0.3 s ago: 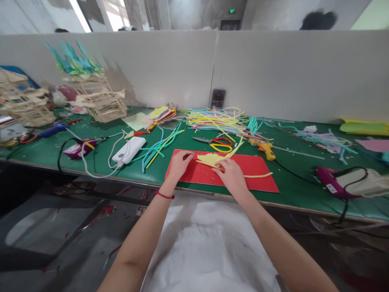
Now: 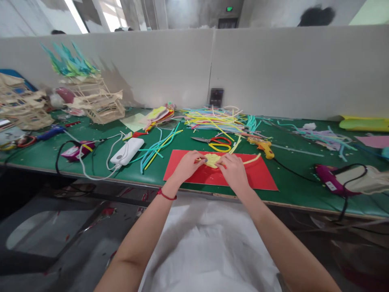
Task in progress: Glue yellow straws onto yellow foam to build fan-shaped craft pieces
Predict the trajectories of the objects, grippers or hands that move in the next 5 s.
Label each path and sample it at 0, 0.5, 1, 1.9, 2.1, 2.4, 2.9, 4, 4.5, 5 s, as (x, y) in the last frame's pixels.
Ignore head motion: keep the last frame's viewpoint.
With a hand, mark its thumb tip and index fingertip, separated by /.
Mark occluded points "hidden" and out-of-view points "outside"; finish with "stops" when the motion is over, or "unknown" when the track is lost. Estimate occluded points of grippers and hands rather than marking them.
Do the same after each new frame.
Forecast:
long yellow straw: (242, 164) (246, 159) (248, 161) (244, 178) (245, 177) (245, 176) (245, 176) (246, 178) stops
left hand: (204, 160)/(206, 161) (208, 163)/(210, 168) (204, 165)/(204, 171) (199, 161)/(201, 162) (191, 154)/(194, 153) (193, 159)/(196, 153) (201, 170)/(198, 158) (199, 168)/(194, 157) (206, 174)/(201, 161) (201, 170)/(194, 160)
right hand: (217, 162)/(217, 167) (217, 161)/(217, 165) (218, 164)/(220, 168) (217, 172)/(218, 177) (218, 171)/(220, 175) stops

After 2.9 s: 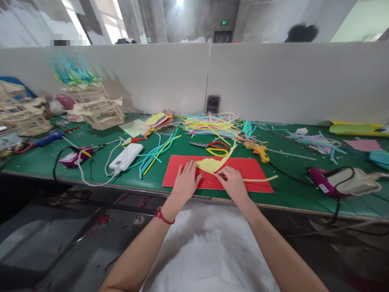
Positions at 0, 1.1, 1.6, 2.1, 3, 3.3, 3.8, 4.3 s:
left hand: (199, 174)/(196, 163) (198, 173)/(193, 162) (204, 178)/(199, 165) (199, 175)/(192, 164) (211, 181)/(208, 167) stops

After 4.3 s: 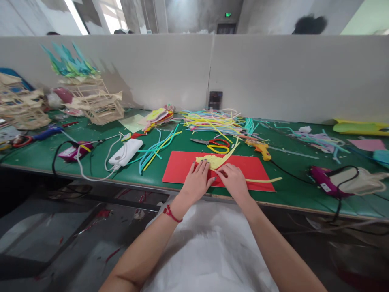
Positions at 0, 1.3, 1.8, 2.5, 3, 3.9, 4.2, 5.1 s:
long yellow straw: (245, 180) (246, 181) (246, 177) (227, 149) (229, 159) (232, 157) stops
orange hot glue gun: (260, 147) (260, 147) (260, 147) (260, 147) (260, 147) (260, 147) (260, 146) (268, 131)
right hand: (217, 170)/(217, 173) (217, 169)/(216, 171) (217, 168)/(216, 171) (213, 167)/(214, 171) (229, 166)/(222, 167) (228, 170)/(221, 162) (258, 149)/(258, 147) (271, 138)/(272, 137)

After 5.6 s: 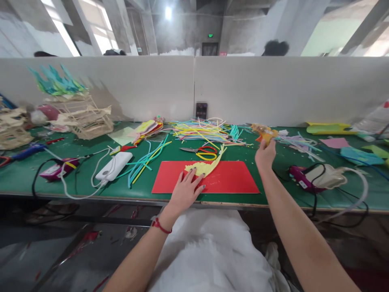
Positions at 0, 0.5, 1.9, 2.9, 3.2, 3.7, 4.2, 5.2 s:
yellow fan-shaped craft piece: (203, 169) (203, 169) (203, 167) (202, 151) stops
orange hot glue gun: (266, 133) (245, 136) (228, 151) (228, 153) (228, 154) (220, 158) stops
left hand: (203, 186)/(203, 175) (203, 186)/(203, 175) (196, 172)/(195, 168) (198, 159)/(199, 153) (199, 160)/(199, 157) stops
right hand: (262, 140)/(262, 140) (247, 145)/(244, 147) (230, 157)/(228, 160) unknown

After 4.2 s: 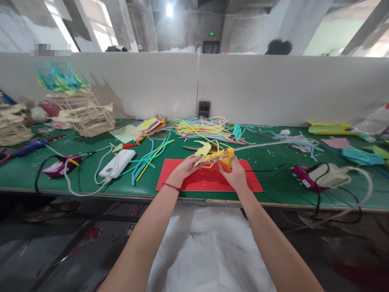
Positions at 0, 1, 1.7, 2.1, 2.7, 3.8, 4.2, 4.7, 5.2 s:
orange hot glue gun: (223, 157) (226, 155) (231, 154) (233, 153) (237, 153) stops
left hand: (201, 157)/(202, 153) (201, 157)/(202, 154) (202, 158)/(201, 156) (202, 159)/(201, 156) (202, 160)/(201, 158) (202, 163)/(203, 160) stops
right hand: (220, 164)/(225, 157) (223, 163)/(229, 156) (226, 162)/(233, 155) (228, 161)/(234, 155) (231, 160)/(236, 156) stops

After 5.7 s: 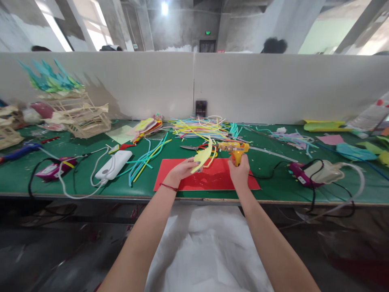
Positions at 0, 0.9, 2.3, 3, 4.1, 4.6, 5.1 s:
yellow fan-shaped craft piece: (204, 155) (204, 156) (199, 154) (199, 158) (202, 172) stops
long yellow straw: (211, 161) (211, 161) (212, 160) (214, 169) (214, 173) stops
right hand: (231, 160)/(234, 157) (232, 159)/(235, 157) (212, 164)/(210, 161) (208, 180)/(208, 184) (210, 184)/(208, 185) stops

